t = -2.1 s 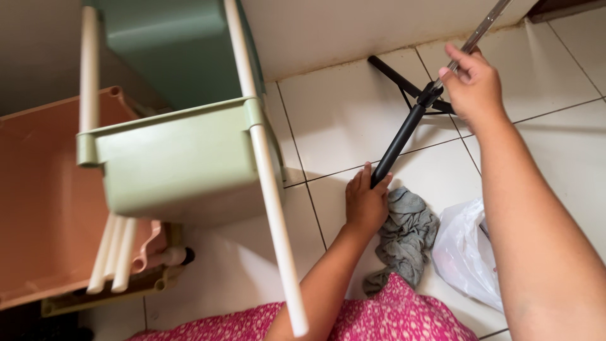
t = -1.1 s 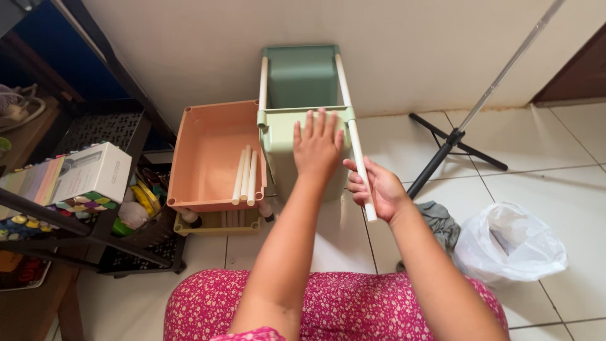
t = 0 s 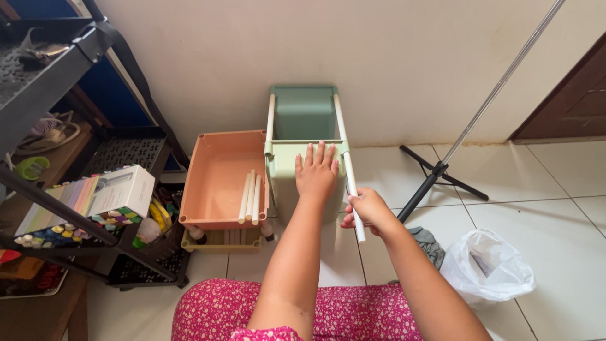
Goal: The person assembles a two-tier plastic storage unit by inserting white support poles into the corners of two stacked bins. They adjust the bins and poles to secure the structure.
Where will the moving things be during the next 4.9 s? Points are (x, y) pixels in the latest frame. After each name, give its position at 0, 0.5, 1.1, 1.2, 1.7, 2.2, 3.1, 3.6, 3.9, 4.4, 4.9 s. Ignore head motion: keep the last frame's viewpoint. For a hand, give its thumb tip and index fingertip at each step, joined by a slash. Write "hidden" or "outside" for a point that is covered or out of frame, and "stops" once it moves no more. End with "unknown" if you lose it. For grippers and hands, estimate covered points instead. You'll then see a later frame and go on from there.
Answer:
two-tier blue and green plastic storage unit: (306, 147) (305, 144) (305, 140) (305, 140) (305, 138) (307, 141) (307, 142) (307, 142) (308, 142) (312, 148) (332, 152)
white support pole: (353, 196) (351, 194) (349, 190) (349, 189) (350, 189) (357, 176) (232, 188) (240, 190) stops
left hand: (336, 161)/(331, 145) (335, 159)/(330, 142) (335, 157)/(330, 139) (334, 156)/(330, 139) (334, 155)/(330, 138) (336, 157)/(331, 139) (230, 197)/(230, 194) (242, 193)/(233, 189) (269, 143)/(254, 138) (280, 163)/(277, 148) (293, 202)/(292, 182)
right hand: (349, 195)/(346, 199) (355, 191)/(346, 190) (355, 185)/(351, 178) (355, 188)/(351, 178) (344, 193)/(354, 178) (357, 184)/(363, 173) (348, 188)/(346, 182) (361, 183)/(359, 178) (363, 183)/(361, 178) (367, 182)/(367, 174) (370, 184)/(369, 171)

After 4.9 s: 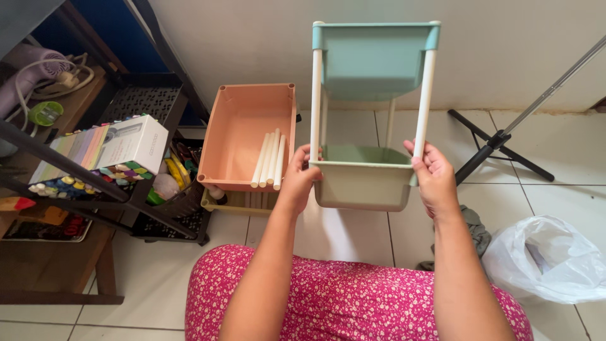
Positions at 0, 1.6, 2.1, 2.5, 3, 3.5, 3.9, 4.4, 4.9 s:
left hand: (319, 173)/(320, 149) (325, 175)/(318, 172) (323, 175)/(315, 171) (323, 158)/(300, 137) (421, 141)/(422, 123) (432, 152)/(423, 141) (427, 161)/(411, 145) (376, 180)/(376, 175) (374, 189)/(365, 200)
right hand: (414, 157)/(414, 141) (557, 269)/(568, 268) unknown

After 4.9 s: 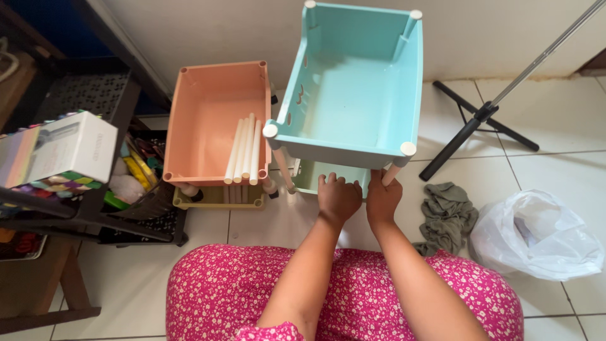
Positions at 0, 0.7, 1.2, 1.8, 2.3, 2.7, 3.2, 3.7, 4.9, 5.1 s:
two-tier blue and green plastic storage unit: (347, 106) (363, 111) (359, 109) (361, 105) (360, 102) (360, 101) (358, 104) (359, 104) (355, 104) (353, 104)
left hand: (355, 183)/(347, 196) (347, 201)/(347, 193) (309, 191)/(301, 169) (312, 190)/(311, 180) (325, 176)/(320, 187) (326, 172)/(321, 188) (315, 194)/(318, 177) (313, 194)/(311, 184) (324, 176)/(317, 185) (322, 175)/(319, 172)
right hand: (374, 168)/(371, 185) (395, 155)/(404, 166) (319, 205)/(325, 187) (323, 201)/(324, 196) (323, 202)/(320, 192) (323, 203)/(322, 195) (320, 203)/(321, 195) (320, 204)/(323, 199) (320, 202)/(321, 195) (318, 203)/(322, 200)

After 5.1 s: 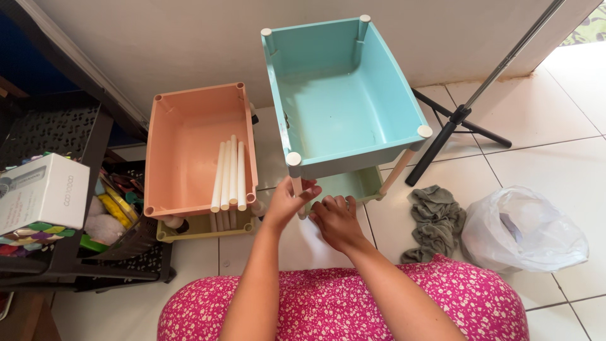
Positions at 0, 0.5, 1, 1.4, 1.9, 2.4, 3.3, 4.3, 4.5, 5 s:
left hand: (315, 189)/(311, 186) (308, 181)/(310, 198) (318, 185)/(313, 189) (309, 181)/(311, 199) (316, 186)/(312, 198) (317, 189)/(311, 205) (313, 180)/(313, 193) (307, 208)/(308, 204) (311, 205)/(306, 199) (307, 202)/(306, 195)

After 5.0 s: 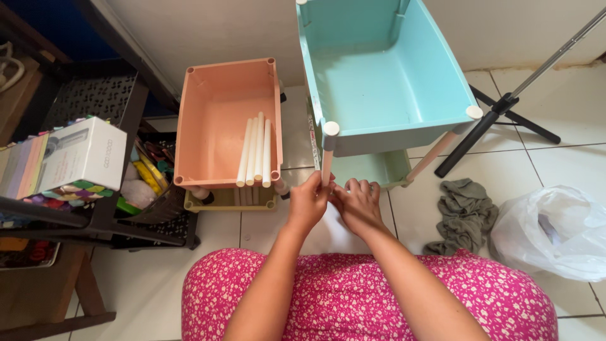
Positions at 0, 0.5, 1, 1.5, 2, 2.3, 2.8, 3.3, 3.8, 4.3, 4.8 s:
two-tier blue and green plastic storage unit: (377, 91) (377, 92) (376, 88) (373, 95) (369, 95) (370, 96) (368, 98) (360, 102) (350, 104) stops
left hand: (331, 184)/(329, 177) (330, 183)/(327, 179) (328, 186)/(320, 180) (372, 202)/(369, 183) (364, 191)/(373, 183) (386, 193)/(384, 172) (395, 193)/(393, 171) (398, 185)/(404, 151) (407, 199)/(416, 192) (445, 167)/(446, 148) (450, 160)/(446, 141)
right hand: (330, 199)/(332, 188) (329, 199)/(335, 193) (329, 199)/(332, 183) (397, 194)/(411, 184) (399, 164)/(405, 158) (401, 155)/(401, 166) (402, 153)/(398, 167) (406, 182)/(402, 148) (450, 170)/(443, 128) (451, 170)/(463, 153) (454, 170)/(472, 144)

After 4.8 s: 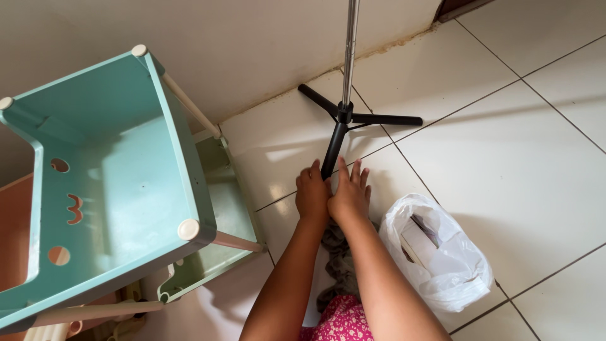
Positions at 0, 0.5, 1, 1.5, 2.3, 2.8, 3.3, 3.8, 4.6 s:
grey cleaning cloth: (338, 260) (345, 263) (333, 252) (301, 229) (285, 171) (289, 218) (336, 218) (347, 238) (346, 228)
left hand: (328, 180)/(318, 161) (356, 246)/(351, 213) (325, 234)/(330, 219) (315, 248)/(320, 221) (300, 186)/(299, 172) (309, 224)/(303, 209) (371, 242)/(364, 219) (343, 210)/(340, 201) (281, 247)/(282, 240)
right hand: (334, 191)/(342, 157) (354, 192)/(365, 141) (368, 189)/(374, 150) (348, 208)/(321, 177) (348, 209)/(322, 176) (354, 202)/(332, 169) (362, 188)/(348, 163) (355, 190)/(343, 168) (294, 196)/(276, 162)

